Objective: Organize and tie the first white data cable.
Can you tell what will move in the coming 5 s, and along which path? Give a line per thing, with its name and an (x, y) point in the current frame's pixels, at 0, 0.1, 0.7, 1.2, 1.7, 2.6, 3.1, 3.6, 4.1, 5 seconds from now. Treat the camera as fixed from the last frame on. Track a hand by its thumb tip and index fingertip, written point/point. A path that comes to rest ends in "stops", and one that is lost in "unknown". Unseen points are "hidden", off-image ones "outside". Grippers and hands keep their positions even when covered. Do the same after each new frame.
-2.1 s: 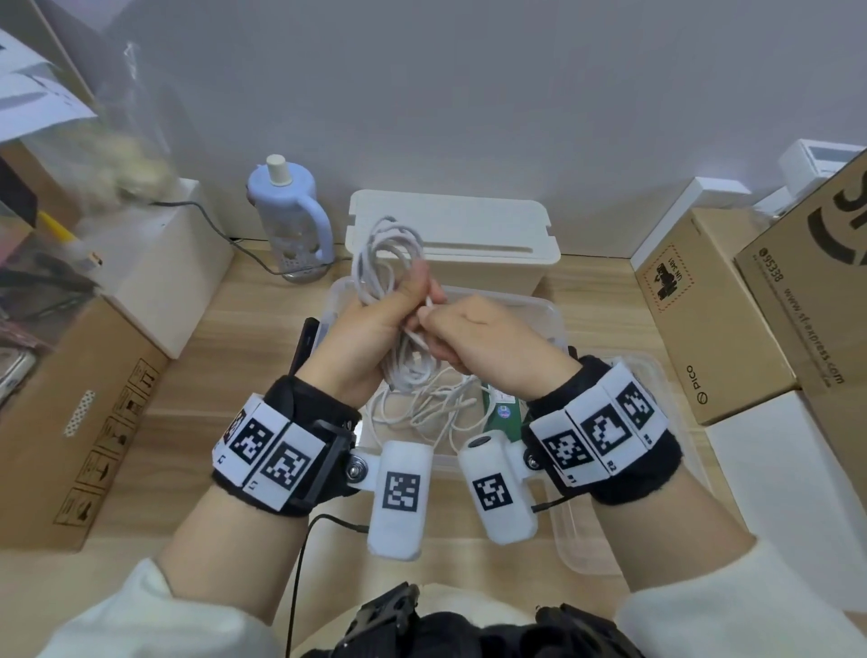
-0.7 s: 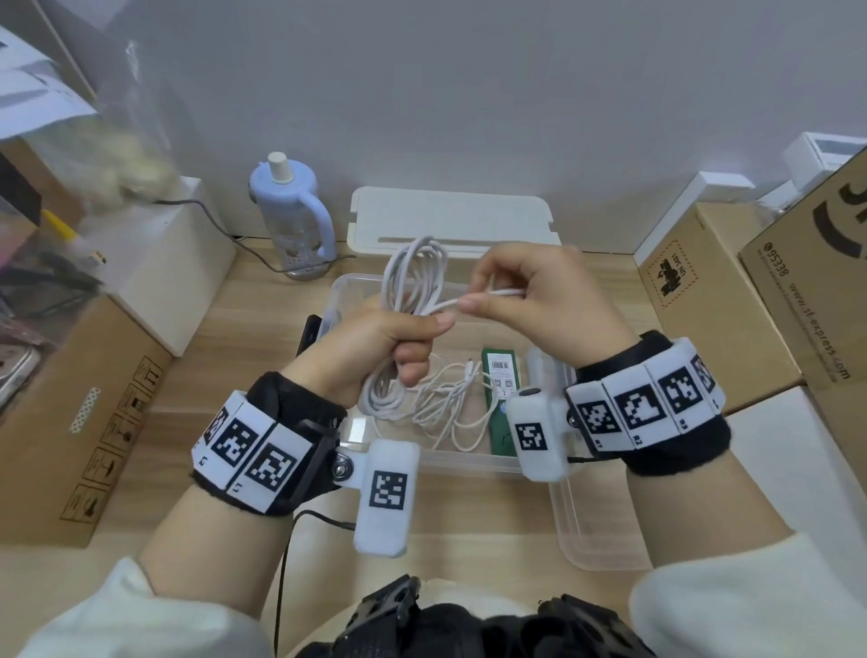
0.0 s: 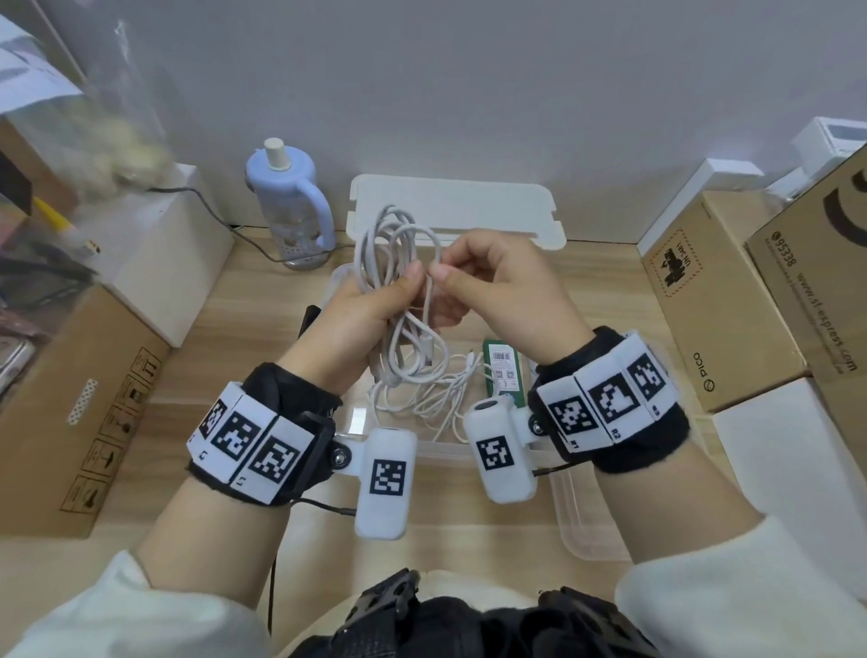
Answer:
white data cable: (400, 289) (397, 290) (422, 256) (303, 260) (308, 267) (375, 276) (424, 295) (414, 297) (439, 326) (363, 263)
left hand: (424, 265)/(449, 280) (432, 273)/(438, 299) (460, 298)/(451, 299) (340, 262)/(320, 275) (340, 267)/(325, 281) (422, 285)/(424, 296) (484, 349)/(477, 314) (463, 346)/(468, 318) (477, 375)/(476, 356) (398, 256)/(412, 269)
right hand: (431, 268)/(437, 275) (426, 266)/(438, 262) (388, 218)/(395, 204) (359, 338)/(364, 350) (367, 372)/(371, 359) (425, 288)/(433, 265) (457, 281)/(454, 263) (445, 268)/(446, 273) (444, 288)/(415, 282) (428, 321)/(413, 319)

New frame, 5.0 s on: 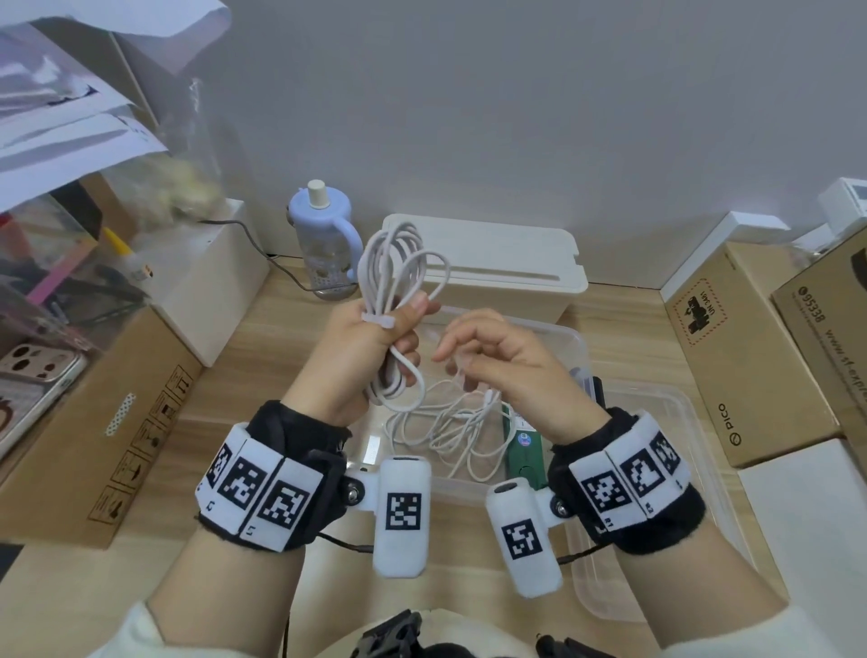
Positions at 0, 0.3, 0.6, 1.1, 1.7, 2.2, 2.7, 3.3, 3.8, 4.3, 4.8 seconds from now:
white data cable: (393, 301) (420, 309) (420, 312) (445, 300) (450, 294) (451, 286) (447, 288) (448, 292) (453, 294) (454, 302) (447, 279)
white cable tie: (378, 320) (414, 332) (407, 327) (458, 296) (470, 306) (457, 295) (450, 289) (472, 281) (466, 285) (470, 300) (469, 287)
left hand: (426, 296)/(439, 309) (437, 328)/(451, 343) (453, 339)/(435, 309) (456, 294)/(455, 225) (450, 273)/(462, 297) (449, 274)/(461, 285) (464, 300)/(464, 282) (449, 275)/(465, 297) (444, 277)/(460, 298) (463, 288)/(471, 315) (466, 285)/(467, 305)
right hand: (451, 360)/(438, 358) (401, 350)/(461, 341) (416, 323)/(439, 341) (461, 286)/(468, 311) (527, 246)/(499, 277) (454, 304)/(471, 289) (470, 291)/(474, 294) (469, 301)/(489, 274) (481, 294)/(479, 293) (475, 306)/(487, 302) (473, 288)/(484, 313)

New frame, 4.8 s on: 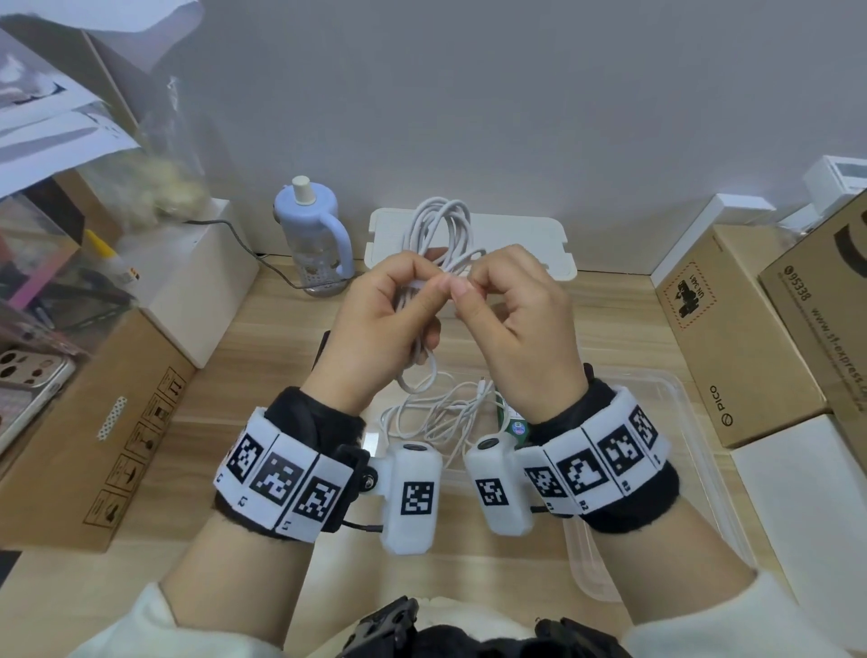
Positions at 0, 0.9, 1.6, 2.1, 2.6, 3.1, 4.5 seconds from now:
white cable tie: (451, 275) (418, 281) (424, 305) (419, 303) (424, 298) (440, 258) hidden
left hand: (448, 274)/(450, 294) (438, 291)/(413, 242) (439, 298)/(451, 318) (439, 284)/(424, 309) (417, 264)/(446, 296) (449, 290)/(436, 300) (448, 325)/(448, 322)
right hand: (455, 276)/(467, 301) (439, 294)/(436, 292) (449, 299)/(448, 316) (450, 295)/(431, 316) (457, 294)/(442, 315) (453, 283)/(451, 314) (433, 306)/(429, 322)

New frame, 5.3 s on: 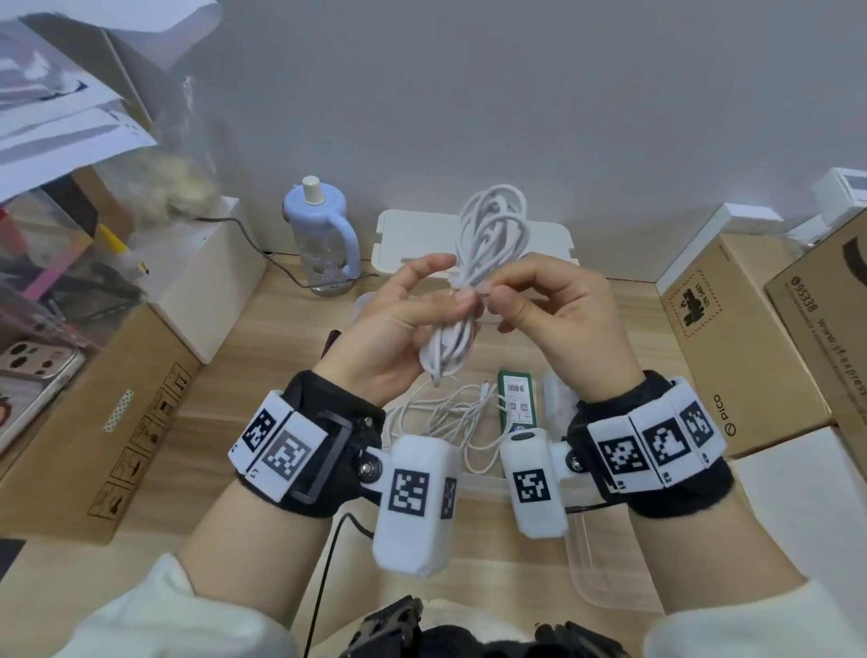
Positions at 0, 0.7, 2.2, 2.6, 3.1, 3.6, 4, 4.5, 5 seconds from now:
white data cable: (474, 275) (473, 275) (483, 266) (492, 274) (499, 272) (498, 316) (439, 350) (385, 400) (385, 400)
white cable tie: (478, 290) (469, 286) (477, 270) (483, 281) (486, 275) (469, 316) (439, 350) (381, 392) (381, 392)
left hand: (476, 304)/(463, 261) (478, 312)/(470, 273) (468, 290)/(484, 259) (476, 303)/(489, 266) (480, 290)/(488, 286) (461, 311)/(462, 314) (385, 323)/(391, 304) (338, 391)/(368, 337) (340, 391)/(370, 336)
right hand: (480, 289)/(481, 287) (486, 291)/(508, 287) (498, 278)/(485, 266) (492, 288)/(552, 231) (499, 278)/(475, 268) (471, 314)/(466, 330) (415, 339)/(421, 343) (463, 367)/(458, 362) (485, 386)/(470, 380)

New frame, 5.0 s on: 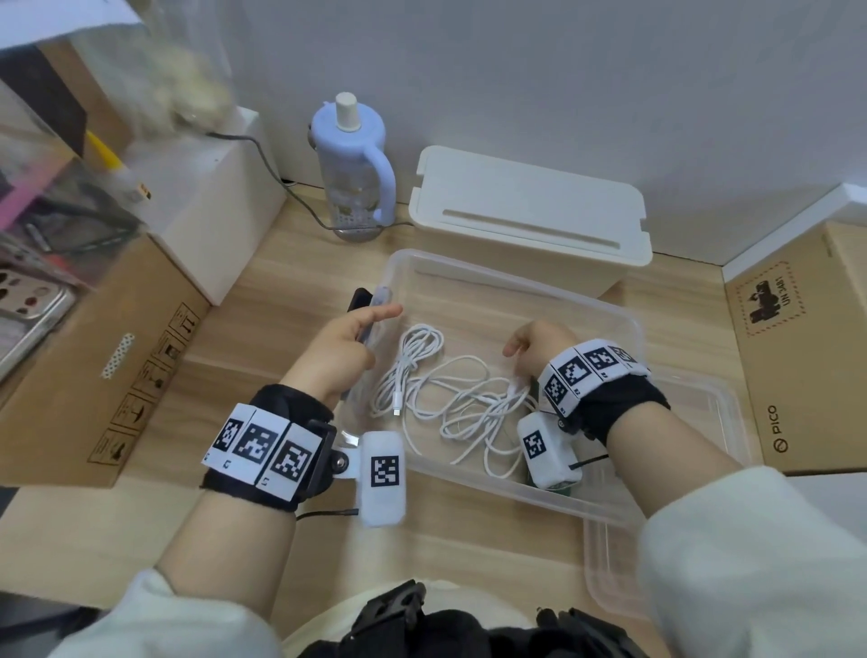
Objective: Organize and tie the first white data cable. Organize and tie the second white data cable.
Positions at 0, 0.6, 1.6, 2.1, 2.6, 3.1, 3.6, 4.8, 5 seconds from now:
white data cable: (470, 407) (476, 398) (504, 399) (519, 364) (527, 340) (468, 353) (459, 342) (455, 324) (435, 324)
left hand: (363, 362)/(402, 302) (395, 363)/(413, 303) (527, 334)/(530, 337) (508, 317)/(508, 276) (452, 289)/(473, 309) (412, 216)/(440, 226) (443, 235)/(465, 259) (451, 218)/(469, 242) (411, 194)/(432, 212)
right hand: (521, 369)/(504, 360) (502, 325)/(491, 312) (564, 274)/(586, 251) (534, 289)/(526, 315) (600, 281)/(589, 307) (601, 356)/(587, 368) (466, 403)/(447, 378) (482, 345)/(482, 301) (527, 362)/(543, 378)

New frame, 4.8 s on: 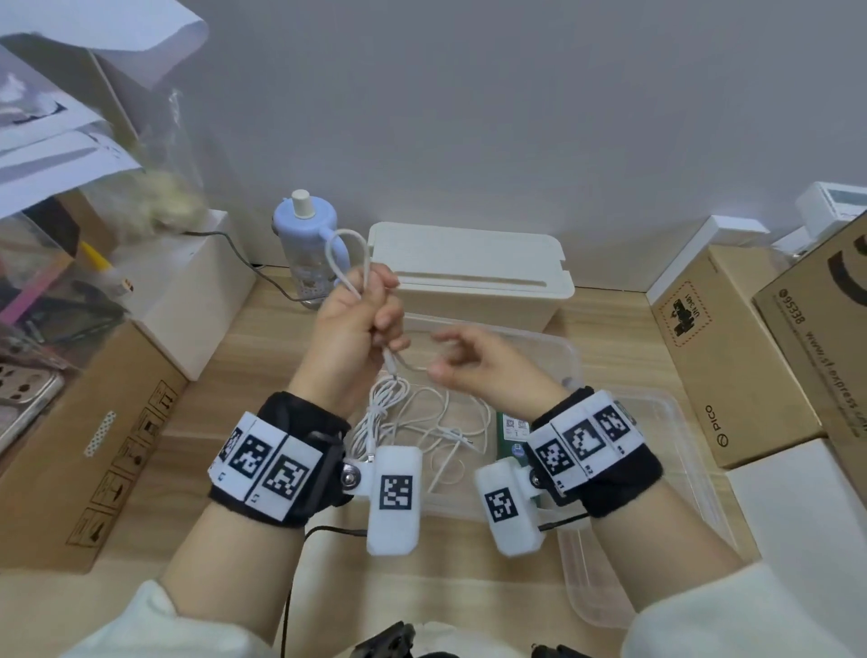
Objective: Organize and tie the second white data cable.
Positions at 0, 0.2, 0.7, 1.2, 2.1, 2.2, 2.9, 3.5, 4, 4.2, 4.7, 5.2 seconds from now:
white data cable: (396, 355) (382, 359) (440, 356) (433, 321) (370, 311) (375, 308) (388, 327) (401, 338) (429, 367) (410, 344) (381, 329) (370, 320)
left hand: (382, 273)/(396, 289) (348, 259)/(363, 270) (439, 319)/(462, 346) (396, 265)/(412, 326) (410, 306)/(378, 306) (403, 304)/(388, 304) (422, 320)/(393, 334) (419, 360)/(410, 349) (465, 353)/(464, 387) (458, 329)/(416, 360) (402, 288)/(392, 322) (384, 274)/(395, 321)
right hand: (424, 372)/(422, 338) (472, 387)/(486, 398) (454, 311)/(464, 300) (455, 326)/(459, 336) (416, 370)/(447, 401) (412, 376)/(443, 404) (466, 369)/(477, 344) (452, 343)/(467, 315) (434, 319)/(448, 314) (475, 297)/(464, 292) (448, 328)/(451, 346) (403, 390)/(419, 429)

